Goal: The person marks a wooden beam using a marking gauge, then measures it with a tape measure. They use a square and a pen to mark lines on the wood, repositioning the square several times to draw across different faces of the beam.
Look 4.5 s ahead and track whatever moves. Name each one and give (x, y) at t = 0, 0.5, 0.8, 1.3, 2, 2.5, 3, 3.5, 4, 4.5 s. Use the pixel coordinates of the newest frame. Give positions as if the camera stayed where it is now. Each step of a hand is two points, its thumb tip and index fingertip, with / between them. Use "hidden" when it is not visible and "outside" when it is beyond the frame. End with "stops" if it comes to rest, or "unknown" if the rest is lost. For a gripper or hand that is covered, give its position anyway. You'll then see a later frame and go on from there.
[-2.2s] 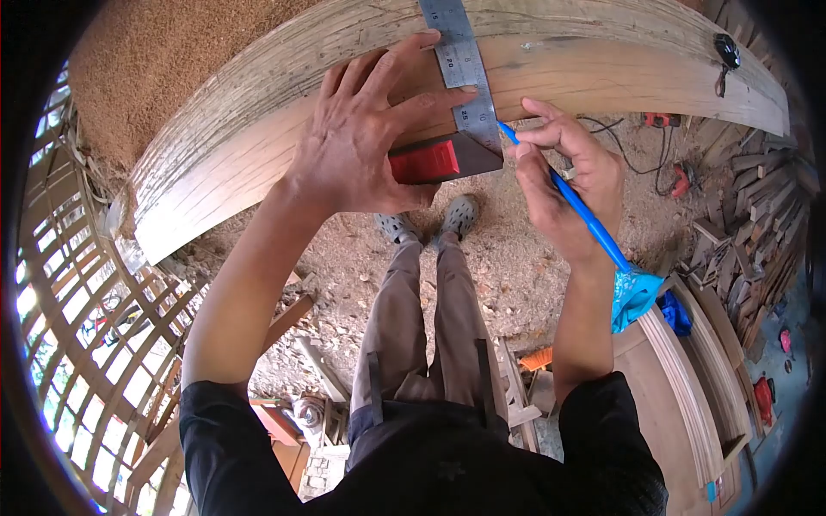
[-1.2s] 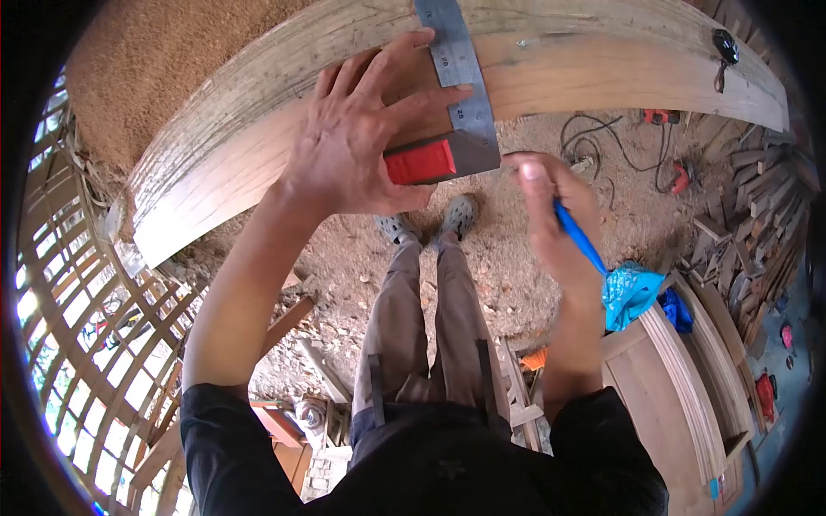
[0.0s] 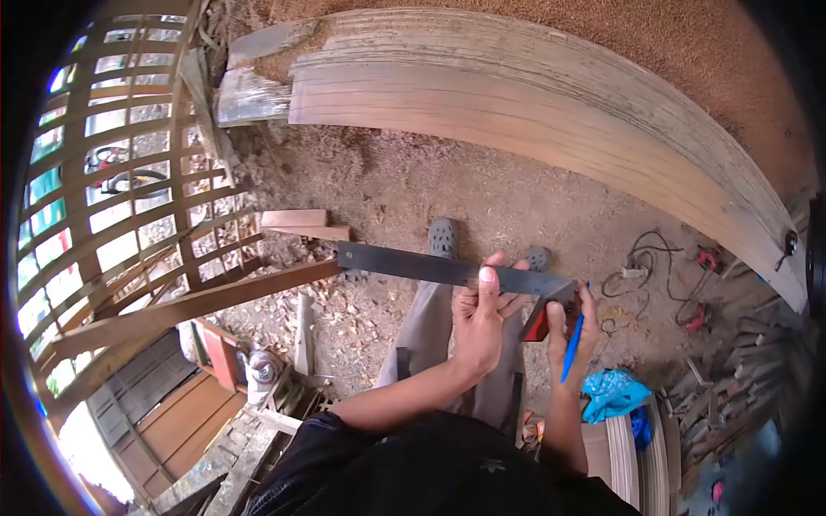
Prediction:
steel try square with red-labelled handle: (472, 275) (536, 210) (613, 161) (579, 152) (573, 154) (572, 153) (570, 153) (578, 157) stops
blue ballpoint pen: (574, 338) (630, 315) (698, 265) (686, 244) (682, 250) stops
left hand: (483, 272)/(499, 255) (513, 278)/(518, 219) (438, 122)/(422, 83) (475, 118)/(467, 71) stops
right hand: (553, 304)/(578, 278) (622, 255)/(667, 241) (686, 213)/(716, 200) (660, 201)/(689, 186) (654, 207)/(681, 193) stops

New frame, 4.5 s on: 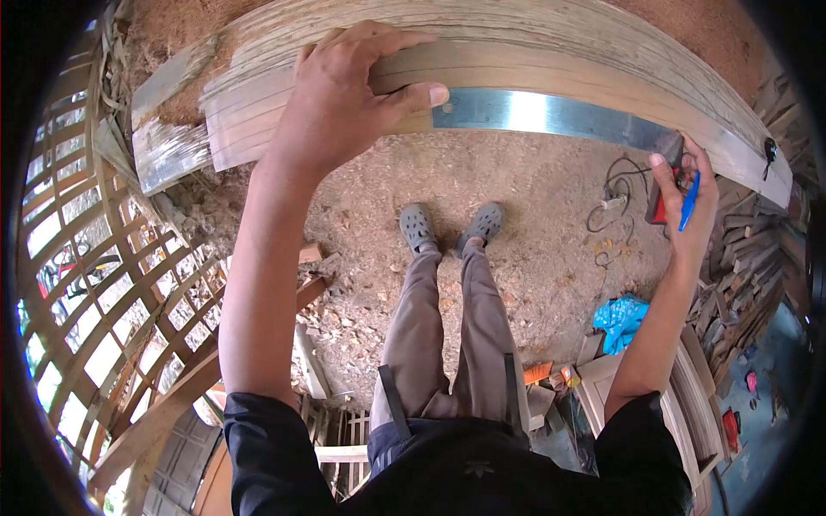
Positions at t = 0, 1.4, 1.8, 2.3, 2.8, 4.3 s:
blue ballpoint pen: (690, 196) (603, 206) (598, 204) (597, 201) stops
right hand: (656, 155)/(679, 134) (540, 154)/(558, 151) (534, 153)/(556, 150) (532, 150)/(551, 150) stops

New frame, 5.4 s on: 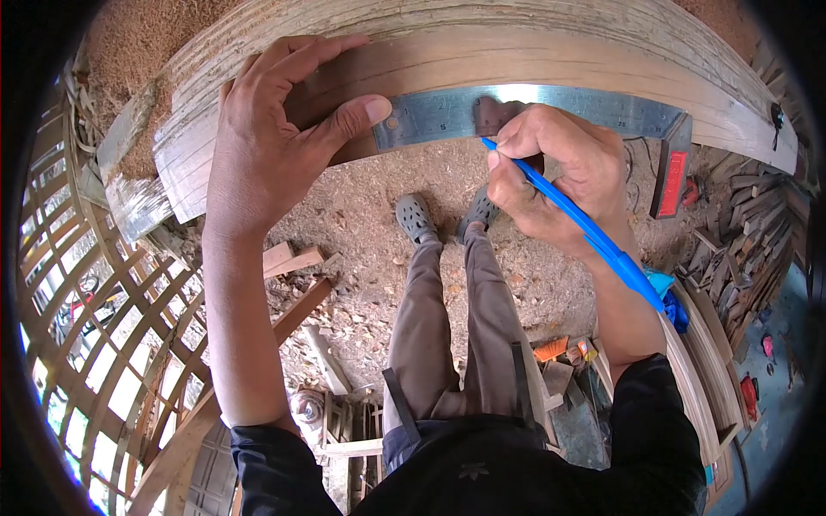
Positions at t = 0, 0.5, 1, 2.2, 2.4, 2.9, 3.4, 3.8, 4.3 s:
steel try square with red-labelled handle: (555, 99) (556, 99) (558, 98) (569, 105) (574, 104) (580, 105) stops
blue ballpoint pen: (577, 217) (578, 217) (586, 218) (705, 212) stops
left hand: (386, 112)/(360, 45) (385, 113)/(361, 47) (371, 110)/(358, 46) (399, 105)/(357, 47) (402, 104)/(356, 48) (417, 112)/(345, 51) (428, 118)/(352, 55) stops
right hand: (485, 167)/(516, 156) (481, 171)/(516, 156) (496, 164)/(521, 156) (670, 141)/(698, 125) stops

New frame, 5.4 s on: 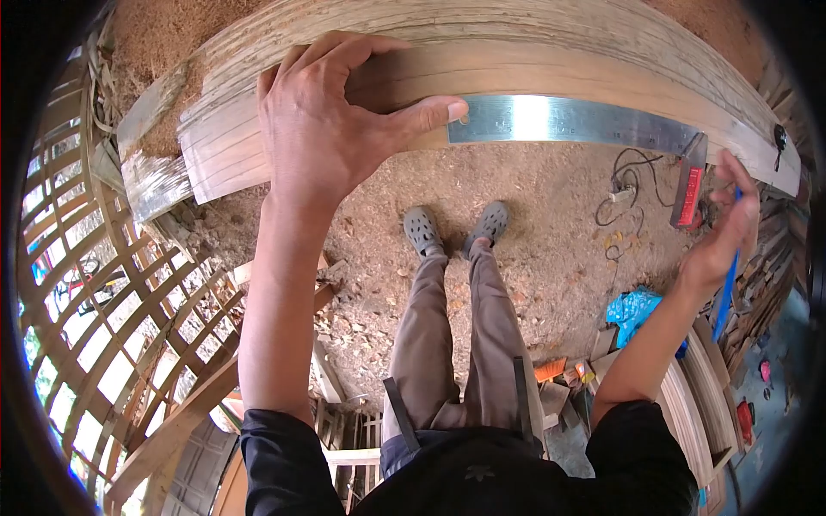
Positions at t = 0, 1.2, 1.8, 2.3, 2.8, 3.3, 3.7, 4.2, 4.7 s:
steel try square with red-labelled handle: (599, 121) (591, 119) (592, 121) (593, 121) (602, 122) (621, 123) (741, 123) (716, 140) (732, 155)
blue ballpoint pen: (733, 264) (542, 222) (544, 223) (562, 224) (731, 278) (714, 215) (782, 243) (763, 218) (760, 217)
left hand: (449, 120)/(389, 54) (444, 114)/(390, 52) (445, 116)/(394, 51) (445, 114)/(393, 48) (449, 114)/(392, 48) (439, 95)/(379, 38) (421, 67)/(362, 27) (697, 134)/(690, 70) (686, 131)/(670, 80)
right hand: (734, 187)/(726, 152) (459, 172)/(499, 173) (460, 172)/(495, 171) (493, 175)/(523, 181) (744, 211)/(732, 184) (693, 162)/(717, 150) (777, 197)/(785, 197) (756, 180)/(765, 177) (751, 178)/(762, 174)

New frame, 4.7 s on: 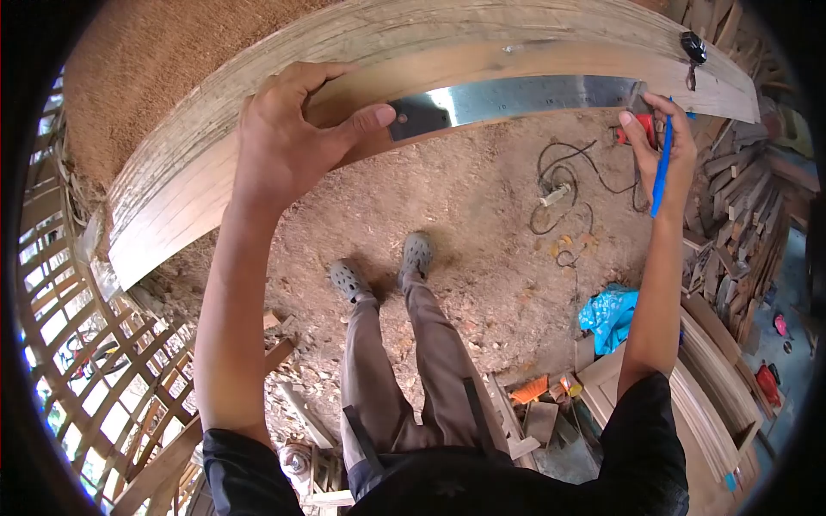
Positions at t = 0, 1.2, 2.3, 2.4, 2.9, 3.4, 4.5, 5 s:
steel try square with red-labelled handle: (537, 94) (536, 96) (534, 97) (533, 97) (533, 97) (527, 91) (503, 88) (502, 89)
blue ballpoint pen: (663, 163) (660, 162) (659, 164) (660, 164) (660, 164) (637, 177) (479, 200) (476, 201)
right hand: (625, 113)/(647, 97) (624, 114)/(644, 99) (624, 117)/(643, 100) (624, 117)/(643, 100) (623, 118)/(645, 98) (625, 136)/(595, 103) (400, 170)/(430, 160) (407, 166)/(428, 160)

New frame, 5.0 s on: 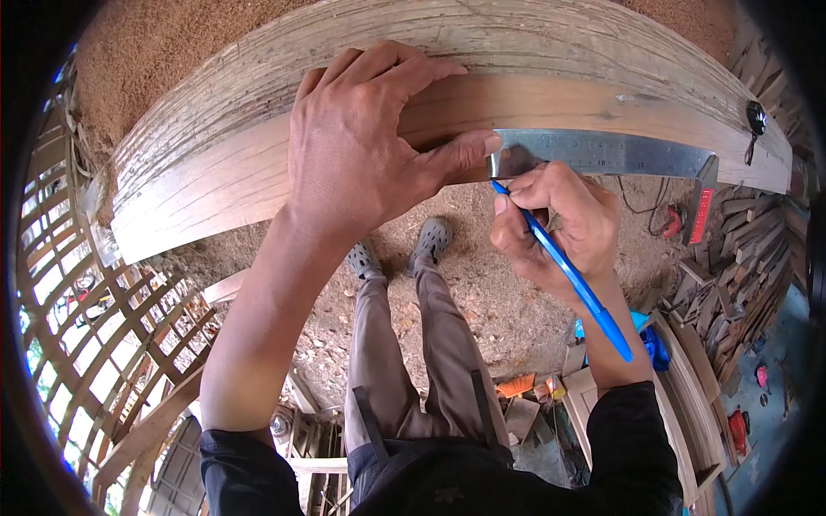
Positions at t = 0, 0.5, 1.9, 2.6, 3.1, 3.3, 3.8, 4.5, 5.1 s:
blue ballpoint pen: (568, 267) (569, 267) (579, 267) (578, 267) (615, 269) (721, 280) (722, 244) (722, 247) (633, 264)
right hand: (497, 203)/(530, 211) (497, 207)/(531, 211) (508, 202)/(543, 208) (497, 210)/(537, 209) (556, 206)/(588, 200) (712, 183)/(721, 164) (704, 189)/(724, 172) (711, 191)/(727, 173) (571, 206)/(582, 200)

